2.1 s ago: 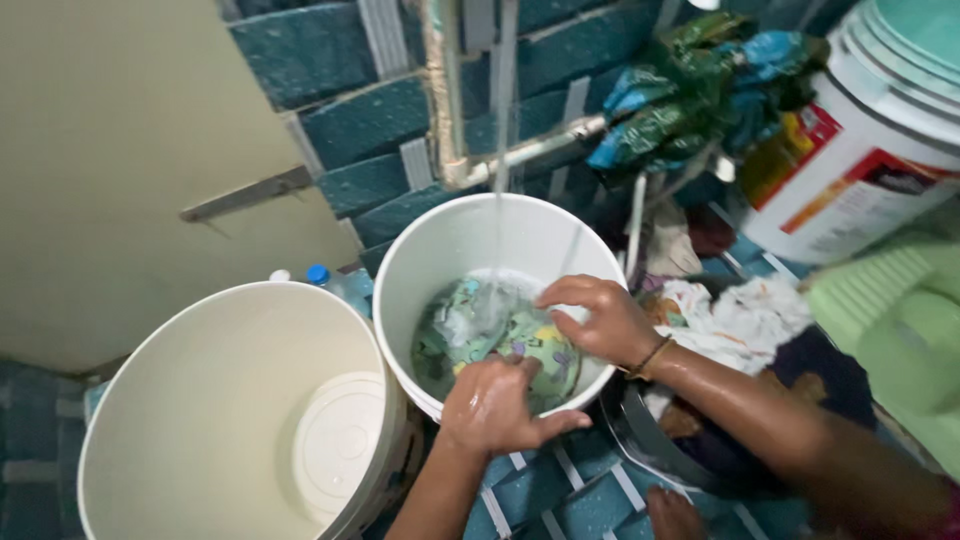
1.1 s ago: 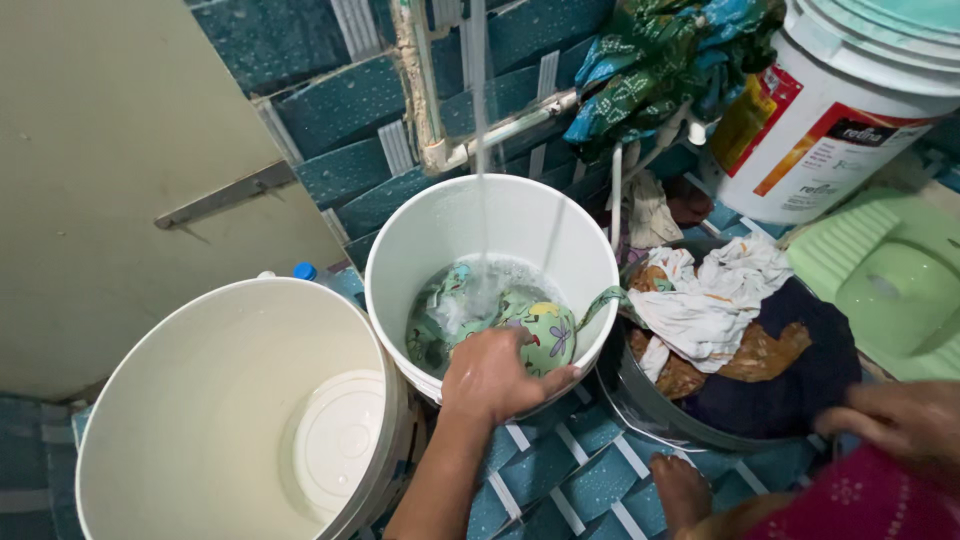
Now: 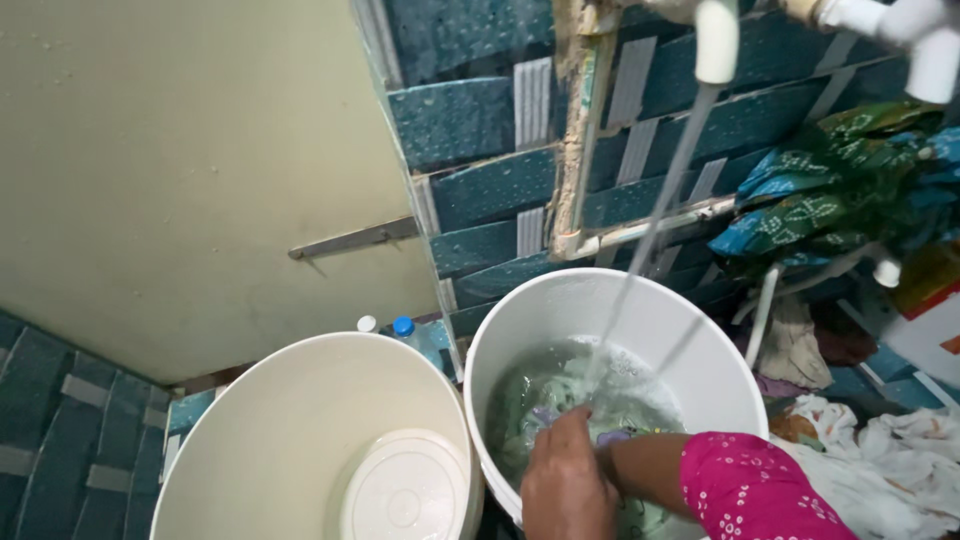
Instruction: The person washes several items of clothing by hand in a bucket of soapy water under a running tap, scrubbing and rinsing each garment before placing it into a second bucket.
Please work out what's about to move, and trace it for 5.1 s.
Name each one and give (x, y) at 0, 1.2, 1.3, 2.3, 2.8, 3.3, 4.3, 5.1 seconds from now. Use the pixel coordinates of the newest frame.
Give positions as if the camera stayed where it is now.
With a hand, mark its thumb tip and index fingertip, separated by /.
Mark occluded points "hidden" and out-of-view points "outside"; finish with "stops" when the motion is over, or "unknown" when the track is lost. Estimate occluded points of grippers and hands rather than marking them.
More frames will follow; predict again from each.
light green floral garment: (578, 423) (574, 403) (567, 397) (634, 443) (627, 455) (625, 449) (660, 453) (639, 416)
left hand: (590, 461)/(586, 412) (598, 458)/(584, 439) (605, 466)/(590, 445) (599, 494)/(608, 428) (616, 507)/(636, 491) (579, 503)/(581, 494) (602, 350)/(629, 345) (574, 483)/(503, 377)
right hand: (574, 506)/(552, 477) (576, 486)/(531, 455) (568, 487)/(527, 461) (683, 438)/(646, 357) (670, 431)/(648, 395) (674, 399)/(652, 378) (678, 435)/(649, 349) (735, 339)/(714, 323)

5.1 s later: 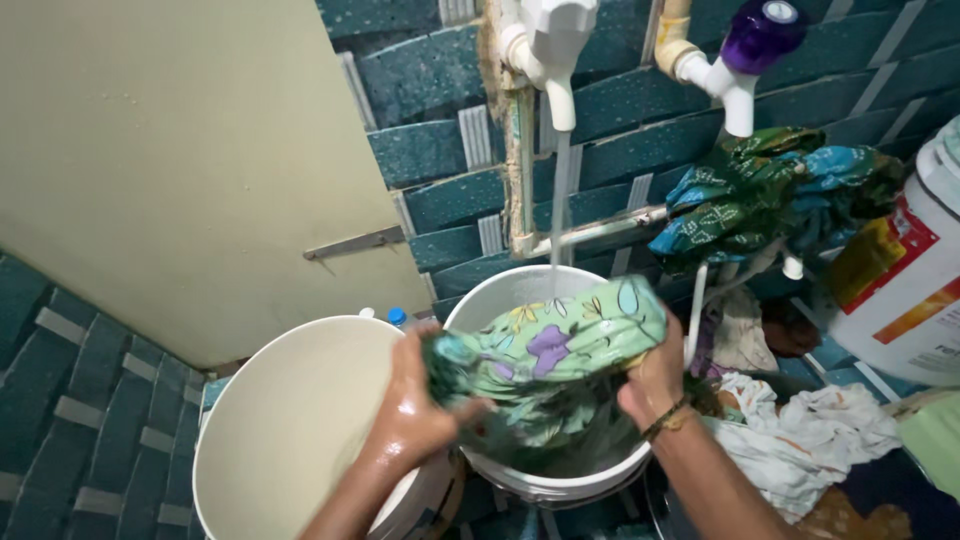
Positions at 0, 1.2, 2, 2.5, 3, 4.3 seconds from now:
light green floral garment: (547, 360) (499, 301) (521, 340) (538, 338) (404, 298) (273, 333)
left hand: (485, 400)/(437, 325) (431, 279)/(445, 267) (425, 333)/(462, 306) (451, 325)/(478, 315) (307, 291)/(338, 260) (229, 341)/(248, 307)
right hand: (634, 306)/(620, 294) (568, 395)/(560, 372) (531, 368)/(524, 355) (573, 335)/(558, 326) (564, 407)/(560, 411) (505, 349)/(497, 351)

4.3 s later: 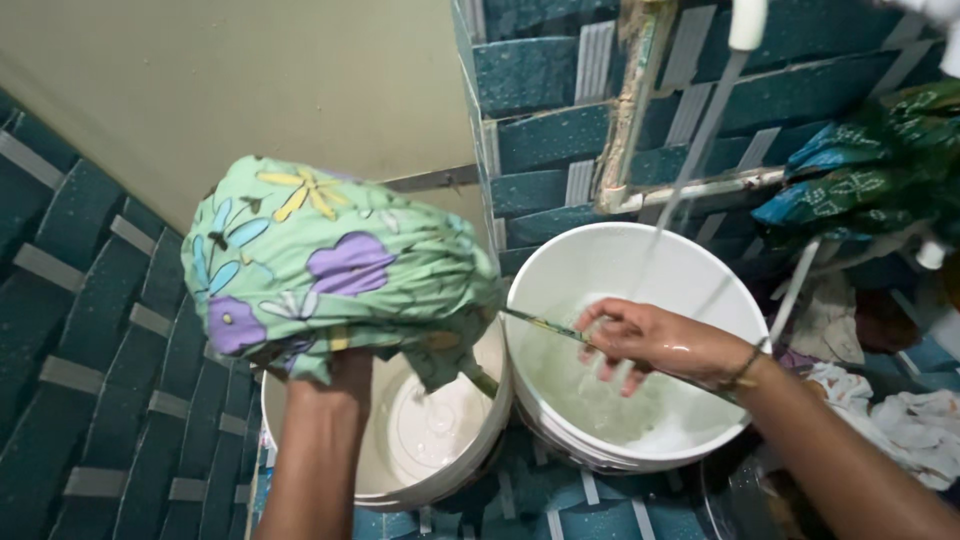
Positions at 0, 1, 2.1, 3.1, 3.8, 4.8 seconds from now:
light green floral garment: (338, 278) (598, 324) (439, 404) stops
white cloth with orange marks: (893, 428) (893, 428) (633, 375) (612, 326) (603, 354) (609, 344)
left hand: (297, 282)/(316, 247) (583, 336)/(561, 326) (571, 376)/(560, 334) (573, 369)/(545, 315) (574, 368)/(566, 361) (564, 368)/(566, 331)
right hand: (596, 325)/(579, 325) (783, 383)/(751, 315) (699, 354)/(686, 324) (674, 280)/(611, 287) (581, 413)/(552, 382) (587, 396)/(559, 373)

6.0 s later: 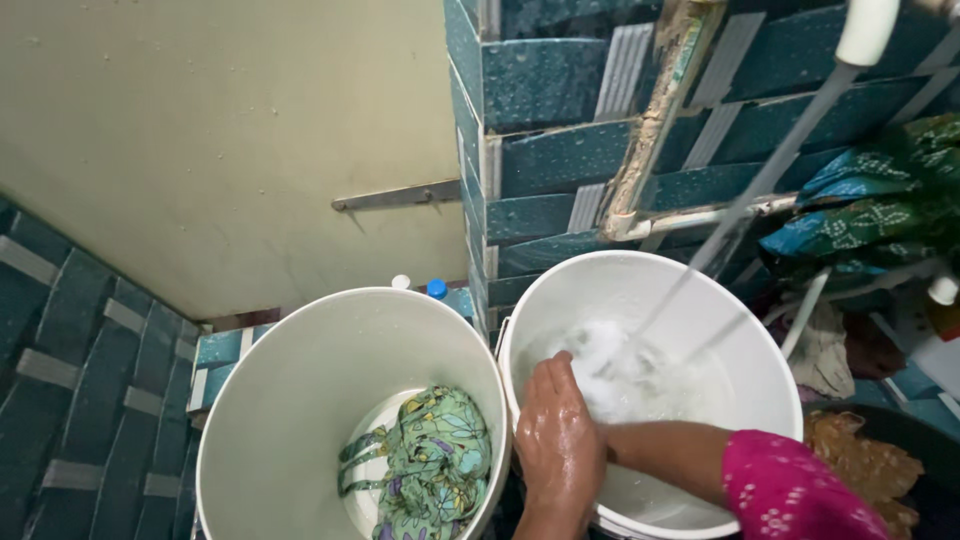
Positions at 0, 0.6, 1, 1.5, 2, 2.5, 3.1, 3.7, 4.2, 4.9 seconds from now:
white cloth with orange marks: (612, 387) (630, 392) (614, 397) (645, 322) (646, 383) (489, 367) (368, 461) stops
brown patterned garment: (862, 462) (862, 462) (862, 462) (862, 462) (862, 462) (862, 462) (862, 462) (862, 462) outside hidden
left hand: (570, 413)/(565, 357) (575, 411)/(563, 363) (586, 417)/(570, 369) (585, 359)/(591, 358) (655, 360)/(648, 341) (499, 351)/(463, 330) (956, 437)/(919, 446) outside (856, 506)/(819, 456) (622, 418)/(560, 373)
right hand: (554, 431)/(547, 400) (617, 479)/(563, 437) (583, 440)/(567, 436) (767, 303)/(728, 284) (740, 352)/(702, 339) (644, 368)/(618, 359) (925, 346)/(907, 347) (867, 372)/(874, 373) (817, 508)/(813, 444) outside

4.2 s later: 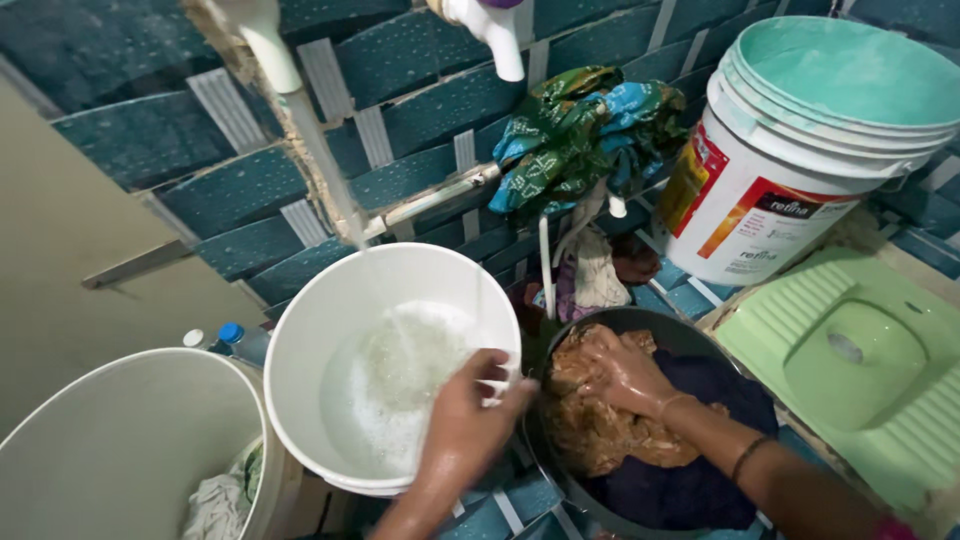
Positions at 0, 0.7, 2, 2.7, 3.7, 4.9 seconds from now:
brown patterned garment: (607, 408) (363, 284) (365, 398) (394, 358) (398, 363) (428, 411)
left hand: (533, 388)/(518, 360) (367, 391)/(307, 373) (348, 426)/(301, 368) (351, 401)/(312, 358) (358, 415)/(312, 366) (410, 450)/(413, 376)
right hand: (594, 395)/(578, 347) outside/(459, 18) (423, 386)/(363, 344) (392, 363)/(363, 360) (341, 453)/(335, 414) (431, 382)/(409, 367)

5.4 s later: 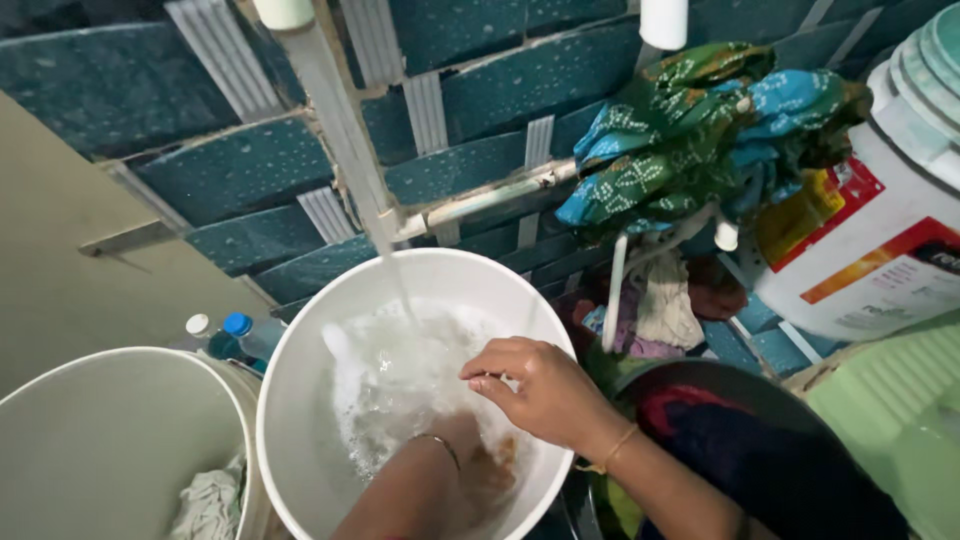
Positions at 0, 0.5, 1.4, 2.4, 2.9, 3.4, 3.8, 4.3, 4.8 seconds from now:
brown patterned garment: (487, 465) (428, 482) (426, 431) (445, 446) (419, 450) (419, 427) (447, 429) (424, 429) (452, 340)
left hand: (487, 478)/(481, 460) outside/(431, 510) (353, 485)/(356, 410) (439, 474)/(477, 423) (457, 486)/(487, 437) (455, 498)/(482, 464) (464, 485)/(484, 462) (379, 417)/(407, 367) (445, 352)/(421, 287)
right hand: (474, 384)/(469, 376) (476, 372)/(471, 363) (477, 364)/(474, 357) (482, 350)/(475, 344) (473, 374)/(470, 364) (474, 364)/(471, 356) (479, 360)/(476, 352) (491, 439)/(442, 397) (479, 384)/(448, 356)

